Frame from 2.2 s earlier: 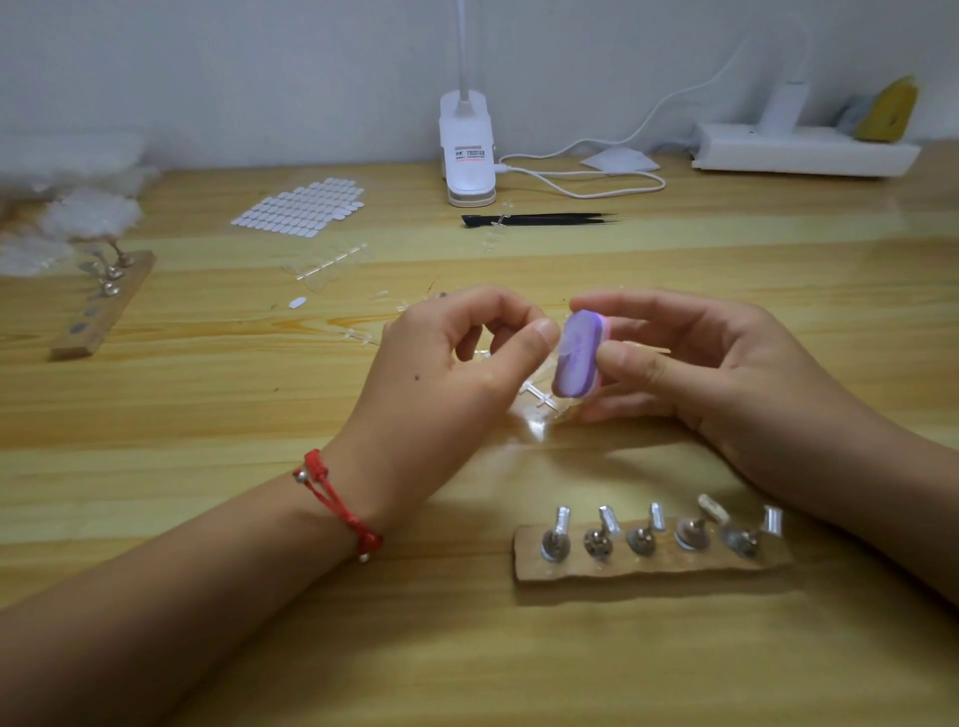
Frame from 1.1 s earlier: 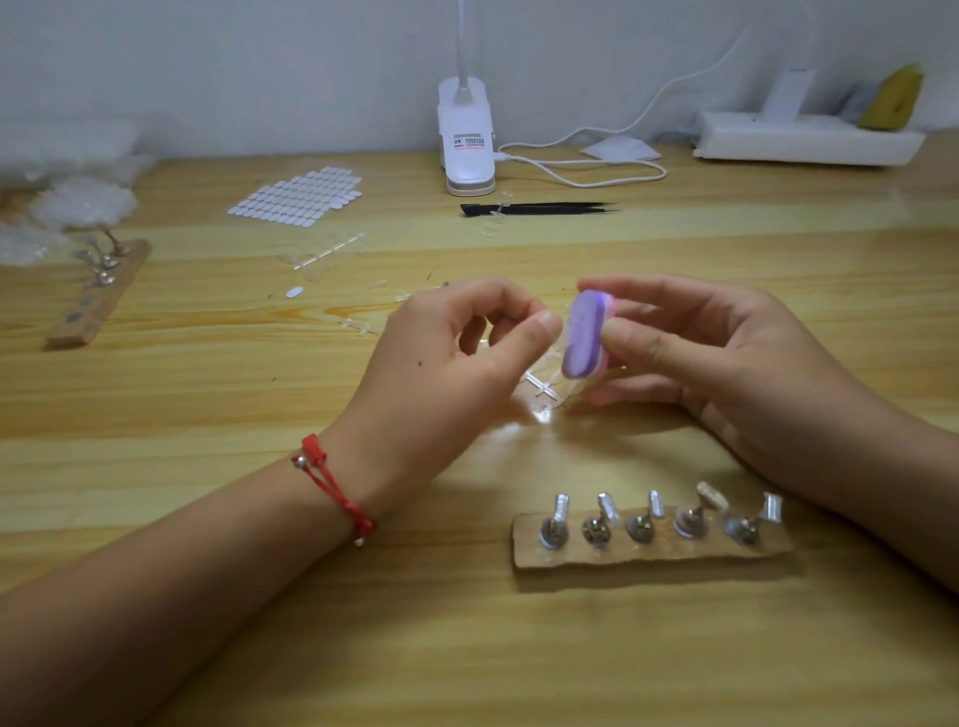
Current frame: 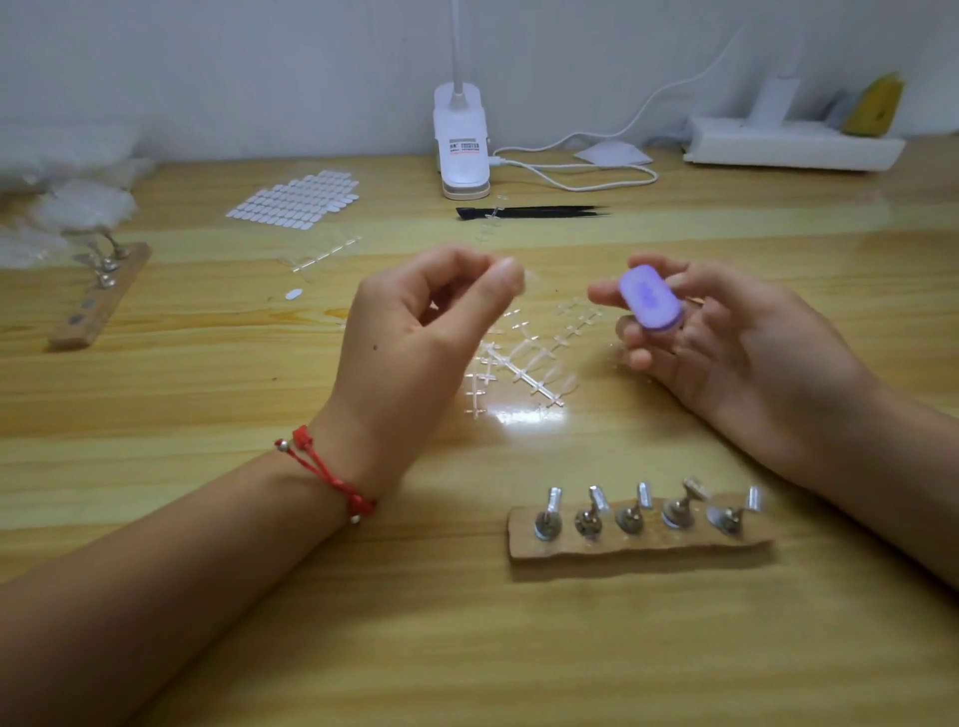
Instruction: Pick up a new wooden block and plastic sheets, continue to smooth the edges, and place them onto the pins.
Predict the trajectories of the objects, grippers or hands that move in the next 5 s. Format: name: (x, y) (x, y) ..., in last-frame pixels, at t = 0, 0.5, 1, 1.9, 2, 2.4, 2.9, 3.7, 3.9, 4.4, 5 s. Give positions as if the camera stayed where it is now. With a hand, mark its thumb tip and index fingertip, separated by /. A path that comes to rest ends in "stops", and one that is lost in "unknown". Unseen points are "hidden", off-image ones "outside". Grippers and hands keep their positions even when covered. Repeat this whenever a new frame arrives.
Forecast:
purple and pink nail buffer block: (650, 298) (645, 360) (690, 328) hidden hidden hidden hidden (690, 334) (702, 326) (697, 335) (688, 337)
clear plastic strip of nail tips: (523, 375) (523, 375) (523, 375) (523, 375) (523, 375) (523, 375) (523, 375) (523, 375) (523, 375) (548, 348) (591, 316)
clear false nail tip: (526, 276) (579, 279) (587, 317) (550, 471) (551, 481) (554, 497) stops
left hand: (537, 269)/(538, 296) (580, 297)/(571, 305) (600, 350)/(599, 347) (571, 531)/(579, 451) (577, 544)/(586, 467) (585, 568)/(590, 492) (588, 563)/(583, 503) (536, 391)/(557, 330) (513, 358)/(552, 322) (525, 334)/(527, 318) (592, 339)/(563, 333)
right hand: (648, 288)/(628, 272) (622, 334)/(607, 353) (596, 312)/(581, 334) (624, 299)/(590, 323) (624, 298)/(591, 325) (618, 302)/(592, 328) (612, 306)/(593, 331) (618, 307)/(588, 334) (617, 307)/(591, 334) (636, 282)/(611, 308) (595, 341)/(578, 341)

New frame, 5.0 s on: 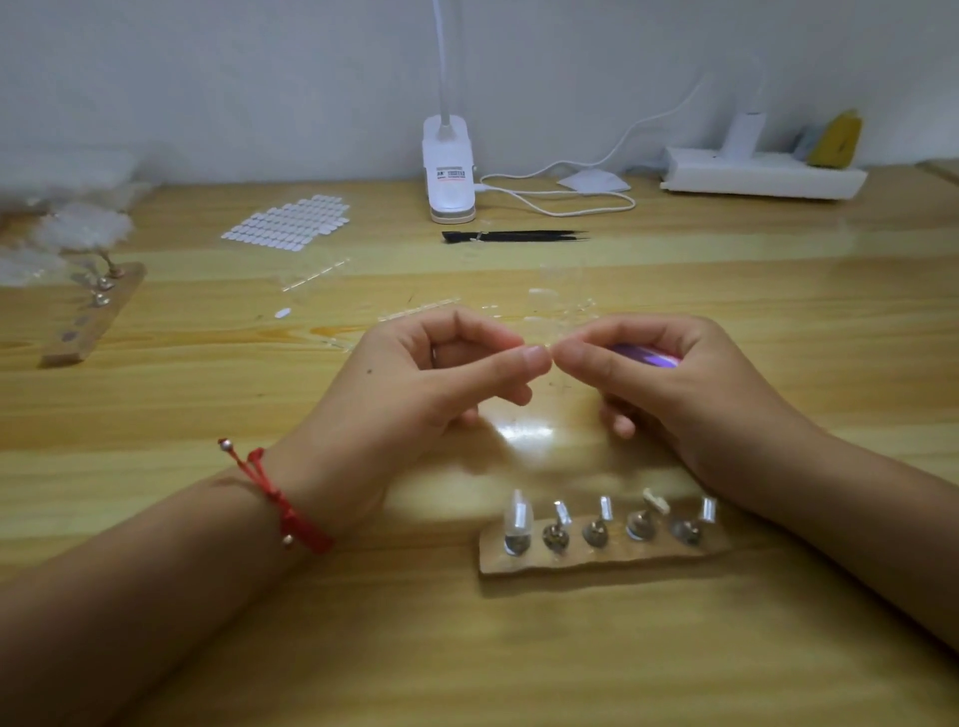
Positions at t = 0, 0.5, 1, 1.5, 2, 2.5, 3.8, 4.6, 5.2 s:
purple and pink nail buffer block: (644, 357) (641, 355) (638, 363) (646, 355) (639, 356) (573, 341) (527, 383) (549, 359) (555, 359)
clear plastic strip of nail tips: (551, 337) (540, 332) (552, 334) (550, 325) (489, 423) stops
clear false nail tip: hidden hidden (540, 364) (538, 359) (532, 381) (517, 350) (518, 361) (534, 371) (542, 378)
left hand: (554, 359)/(530, 353) (535, 366)/(535, 373) (543, 372)/(549, 387) (540, 379)/(544, 380) (549, 398)/(508, 412) (533, 354)/(509, 372) (515, 357)/(517, 380) (529, 365)/(535, 385) (541, 368)/(542, 388)
right hand: (558, 360)/(546, 360) (561, 359)/(551, 367) (561, 370)/(557, 395) (560, 359)/(548, 372) (536, 382)/(529, 328) (560, 387)/(557, 286) (554, 398)/(523, 347) (571, 378)/(535, 338) (571, 370)/(536, 333)

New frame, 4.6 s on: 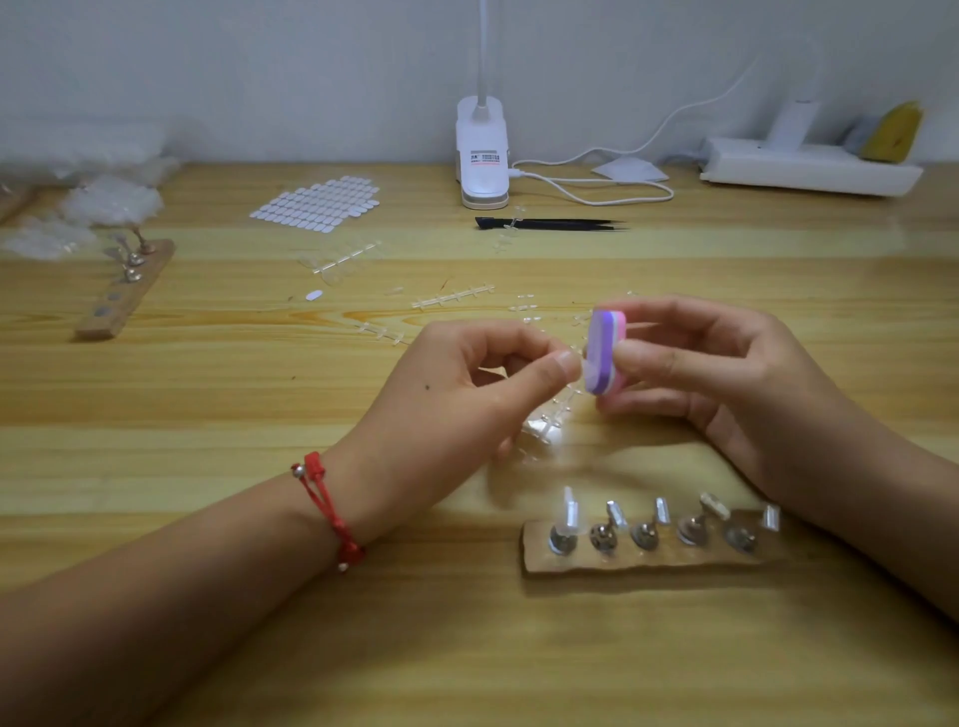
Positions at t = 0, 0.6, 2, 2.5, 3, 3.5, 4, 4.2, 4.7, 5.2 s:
purple and pink nail buffer block: (604, 352) (610, 352) (610, 383) (601, 379) (598, 383) (613, 340) (621, 323) (607, 345) (583, 379) (582, 385)
right hand: (630, 372)/(588, 330) (627, 364)/(589, 324) (617, 384)/(580, 349) (621, 385)/(585, 345) (619, 398)/(598, 350) (641, 370)/(628, 322) (651, 351)/(647, 309) (637, 367)/(632, 323) (606, 387)/(602, 348) (610, 389)/(599, 350)

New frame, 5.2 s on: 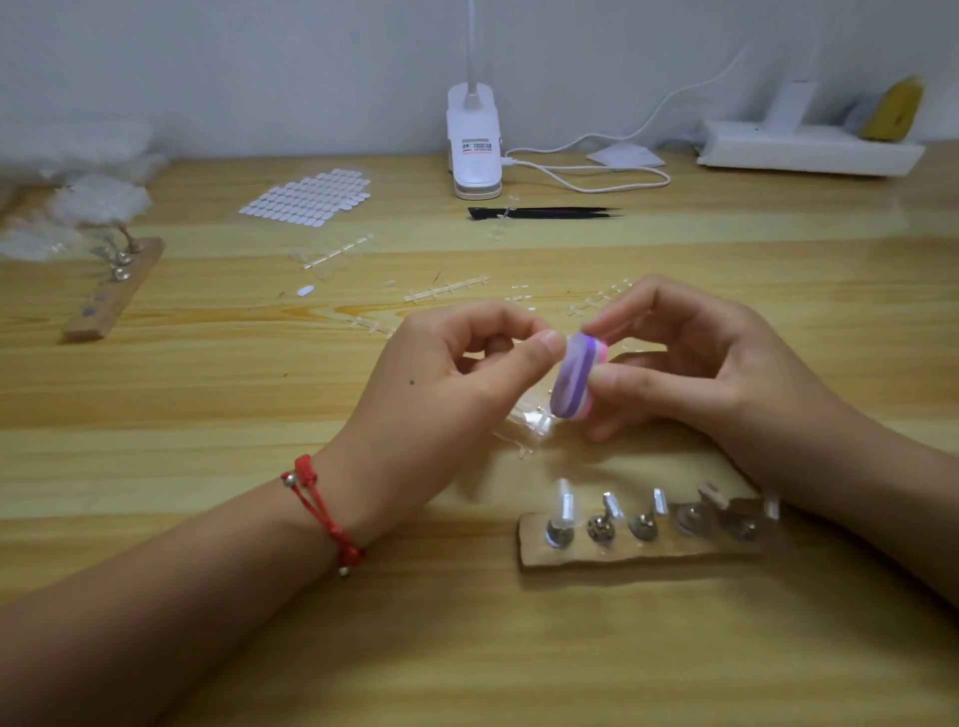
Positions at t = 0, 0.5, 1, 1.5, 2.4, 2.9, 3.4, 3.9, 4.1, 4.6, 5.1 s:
purple and pink nail buffer block: (577, 375) (590, 365) (581, 375) (579, 380) (616, 359) (609, 348) (605, 346) (613, 328) (599, 342) (584, 360) (577, 364)
clear false nail tip: (568, 343) (573, 345) (568, 335) (565, 339) (590, 348) (601, 363) (616, 389) (587, 341) (580, 336) (569, 333) (567, 334)
left hand: (575, 341)/(566, 362) (573, 341)/(565, 362) (563, 336)/(564, 356) (570, 340)/(563, 363) (593, 346)/(576, 375) (596, 353)/(584, 374) (609, 373)/(599, 394) (585, 333)/(578, 356) (581, 334)/(578, 355) (564, 324)/(560, 350) (561, 330)/(558, 353)
right hand: (605, 378)/(594, 338) (611, 383)/(606, 329) (604, 381)/(596, 337) (592, 397)/(581, 343) (622, 348)/(584, 318) (632, 336)/(592, 303) (620, 331)/(584, 300) (636, 331)/(616, 297) (629, 350)/(612, 308) (629, 350)/(607, 314) (624, 354)/(602, 315)

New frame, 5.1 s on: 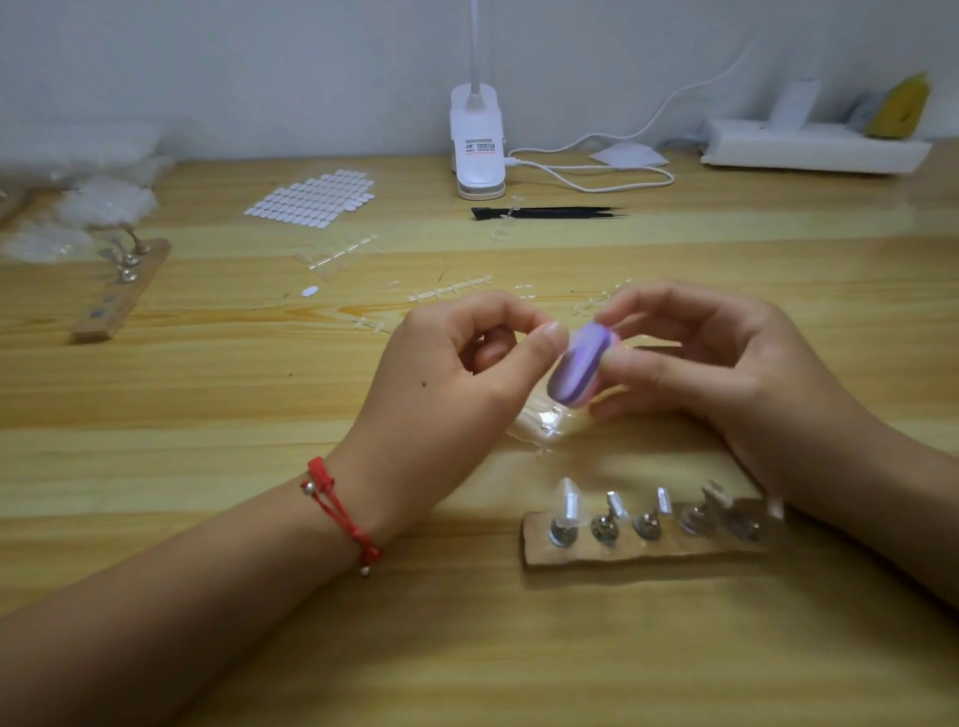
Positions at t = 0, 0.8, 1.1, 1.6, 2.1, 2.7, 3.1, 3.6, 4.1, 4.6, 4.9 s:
purple and pink nail buffer block: (581, 364) (619, 312) (600, 348) (581, 412) (688, 332) (687, 340) (688, 341) (704, 323) (700, 329) stops
clear false nail tip: (571, 334) (570, 341) (567, 344) (563, 330) (598, 328) (599, 351) (605, 352) (589, 356) (628, 496) (620, 503) (617, 504)
left hand: (566, 330)/(563, 353) (562, 334)/(554, 362) (567, 341)/(559, 367) (560, 328)/(558, 355) (596, 340)/(600, 343) (617, 365)/(600, 381) (616, 379)/(617, 326) (623, 392)/(613, 336) (676, 561)/(649, 493) (674, 561)/(645, 499) (666, 563)/(637, 506)
right hand: (628, 354)/(606, 315) (648, 329)/(631, 294) (627, 357)/(616, 311) (595, 402)/(587, 366) (612, 336)/(601, 340) (591, 331)/(594, 370) (617, 343)/(596, 378) (626, 322)/(627, 333) (616, 327)/(628, 343) (616, 333)/(626, 349) (614, 335)/(623, 348)

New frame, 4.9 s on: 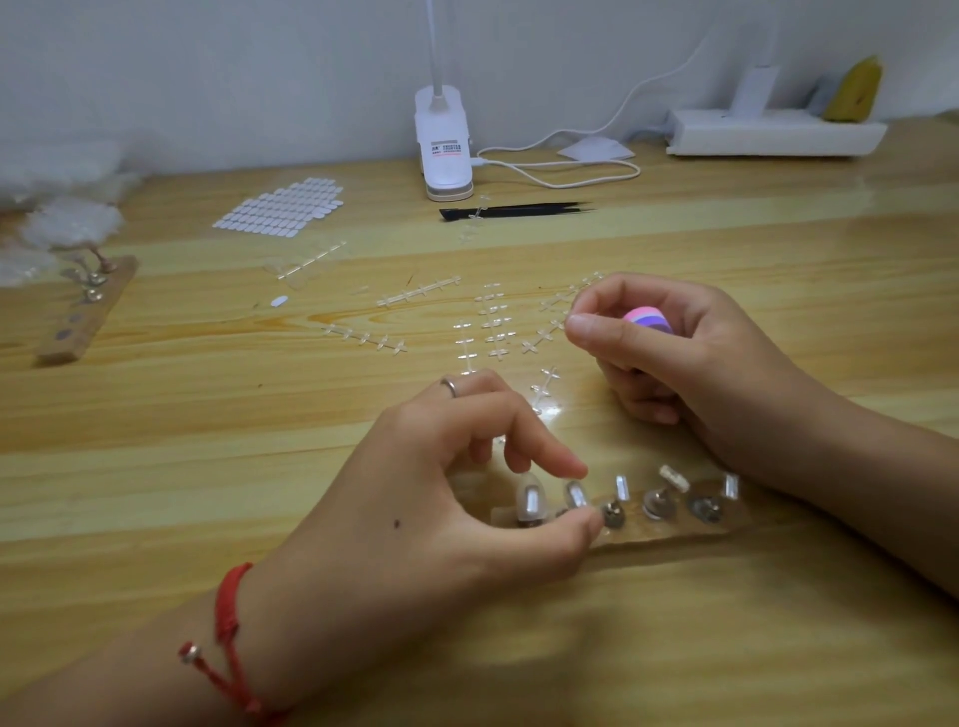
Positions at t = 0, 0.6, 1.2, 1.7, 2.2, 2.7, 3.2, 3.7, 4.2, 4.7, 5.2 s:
purple and pink nail buffer block: (647, 321) (666, 298) (661, 304) (657, 305) (657, 305) (641, 334) (645, 325) (646, 326) (647, 324) (639, 324) (535, 371)
clear plastic strip of nail tips: (542, 396) (542, 396) (517, 400) (498, 407) (513, 356) (549, 350) (547, 335) (553, 339) (552, 340) (511, 408) (511, 408)
left hand: (619, 550)/(593, 496) (502, 336)/(520, 302) (542, 430)/(521, 410) (506, 417)/(478, 389) (518, 369)/(500, 372) (522, 341)/(527, 324) (537, 349)/(528, 348) (522, 355)/(522, 363) (529, 356)/(519, 367) (554, 353)/(531, 364) (519, 333)/(518, 372)
right hand: (568, 329)/(578, 341) (599, 307)/(598, 312) (577, 311)/(594, 317) (585, 312)/(590, 326) (587, 312)/(591, 323) (554, 353)/(539, 379) (557, 345)/(552, 356) (562, 350)/(544, 354) (547, 383)/(563, 374) (622, 309)/(551, 303) (565, 364)/(521, 322)

